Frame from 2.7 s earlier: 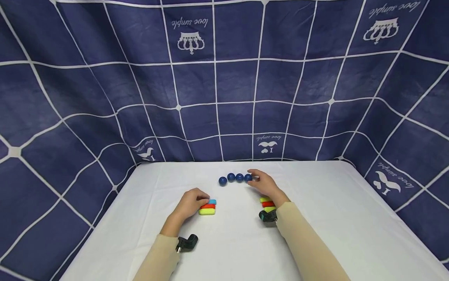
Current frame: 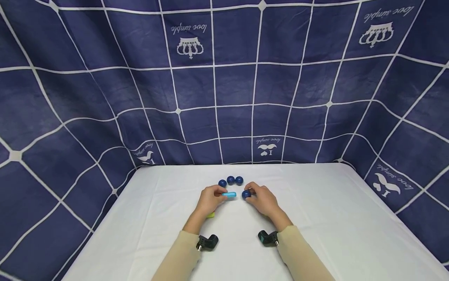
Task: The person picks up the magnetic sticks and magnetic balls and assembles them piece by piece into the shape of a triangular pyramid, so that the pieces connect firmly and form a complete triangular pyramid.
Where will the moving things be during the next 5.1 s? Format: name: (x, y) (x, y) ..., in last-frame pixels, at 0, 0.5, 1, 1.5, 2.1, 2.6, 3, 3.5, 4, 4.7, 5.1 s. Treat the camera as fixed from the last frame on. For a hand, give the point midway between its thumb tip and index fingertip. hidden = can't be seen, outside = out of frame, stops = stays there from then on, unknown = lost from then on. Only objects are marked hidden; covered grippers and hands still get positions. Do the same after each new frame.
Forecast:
light blue magnetic stick: (229, 194) (229, 196) (228, 197) (225, 197) (226, 197) (225, 197) (226, 197) (226, 197) (229, 198) (231, 206) (229, 209)
dark blue magnetic ball: (246, 194) (240, 196) (239, 195) (237, 195) (236, 194) (236, 194) (235, 193) (236, 193) (236, 192) (233, 195) (229, 197)
yellow magnetic stick: (265, 202) (265, 202) (265, 202) (265, 202) (265, 202) (262, 196) (252, 194) (246, 196) (245, 196) (244, 196) (241, 197)
right hand: (243, 197) (237, 197) (237, 196) (253, 194) (264, 204) (259, 198) (249, 196) (244, 198) (242, 199) stops

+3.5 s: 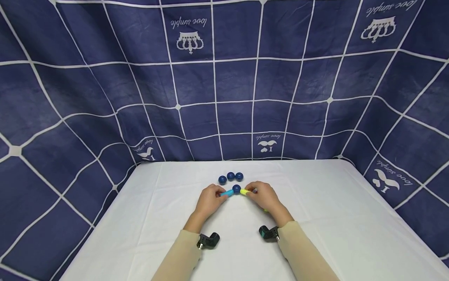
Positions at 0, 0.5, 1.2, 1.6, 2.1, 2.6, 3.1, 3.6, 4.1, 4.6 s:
light blue magnetic stick: (227, 193) (229, 194) (231, 202) (230, 205) (229, 205) (229, 205) (230, 205) stops
dark blue magnetic ball: (236, 189) (236, 188) (233, 191) (230, 193) (228, 193) stops
yellow magnetic stick: (246, 192) (245, 192) (244, 192) (241, 193) (240, 193) (238, 192) (238, 191) stops
right hand: (244, 194) (242, 194) (242, 194) (240, 195) (240, 194) (241, 193) (242, 190) (242, 179) (236, 176) (239, 178)

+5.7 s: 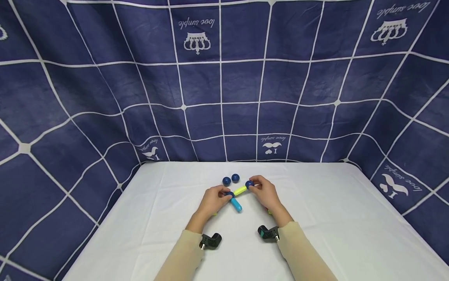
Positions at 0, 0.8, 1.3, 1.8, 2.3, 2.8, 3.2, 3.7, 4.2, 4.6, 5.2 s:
dark blue magnetic ball: (235, 178) (235, 178) (235, 178) (235, 178) (235, 178) (235, 178) (235, 178) (236, 177) (237, 180) (240, 179) (246, 184)
right hand: (248, 184) (248, 188) (250, 192) (250, 192) (249, 189) (244, 179) (238, 177) (232, 178) (234, 180) (237, 178) (244, 185)

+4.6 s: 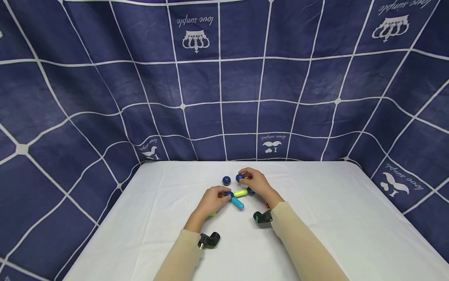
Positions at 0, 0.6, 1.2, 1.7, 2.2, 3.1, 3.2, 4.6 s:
dark blue magnetic ball: (240, 178) (247, 184) (253, 198) (250, 206) (248, 209) (252, 206) stops
right hand: (237, 178) (244, 184) (251, 199) (248, 209) (245, 212) (248, 209) (248, 208) (269, 205)

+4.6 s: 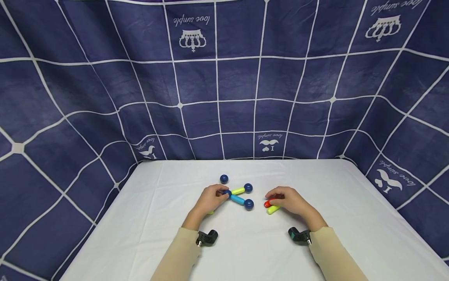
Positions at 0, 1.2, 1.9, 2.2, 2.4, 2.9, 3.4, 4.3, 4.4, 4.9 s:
red magnetic stick: (269, 203) (268, 195) (262, 193) (255, 194) (252, 191) (249, 192) (249, 194) stops
right hand: (266, 202) (267, 198) (260, 194) (253, 193) (251, 190) (249, 190) (247, 193) (247, 196) stops

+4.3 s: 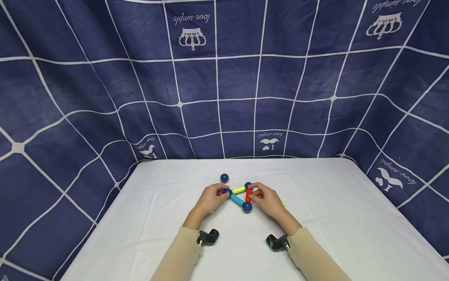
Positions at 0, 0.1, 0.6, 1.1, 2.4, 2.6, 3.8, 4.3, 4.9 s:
yellow magnetic stick: (282, 204) (282, 204) (282, 204) hidden (275, 208) (274, 207) (260, 184) (248, 177) (246, 179)
right hand: (247, 194) (247, 195) (247, 196) (250, 192) (270, 208) (270, 209) (257, 182) (248, 176) (246, 176)

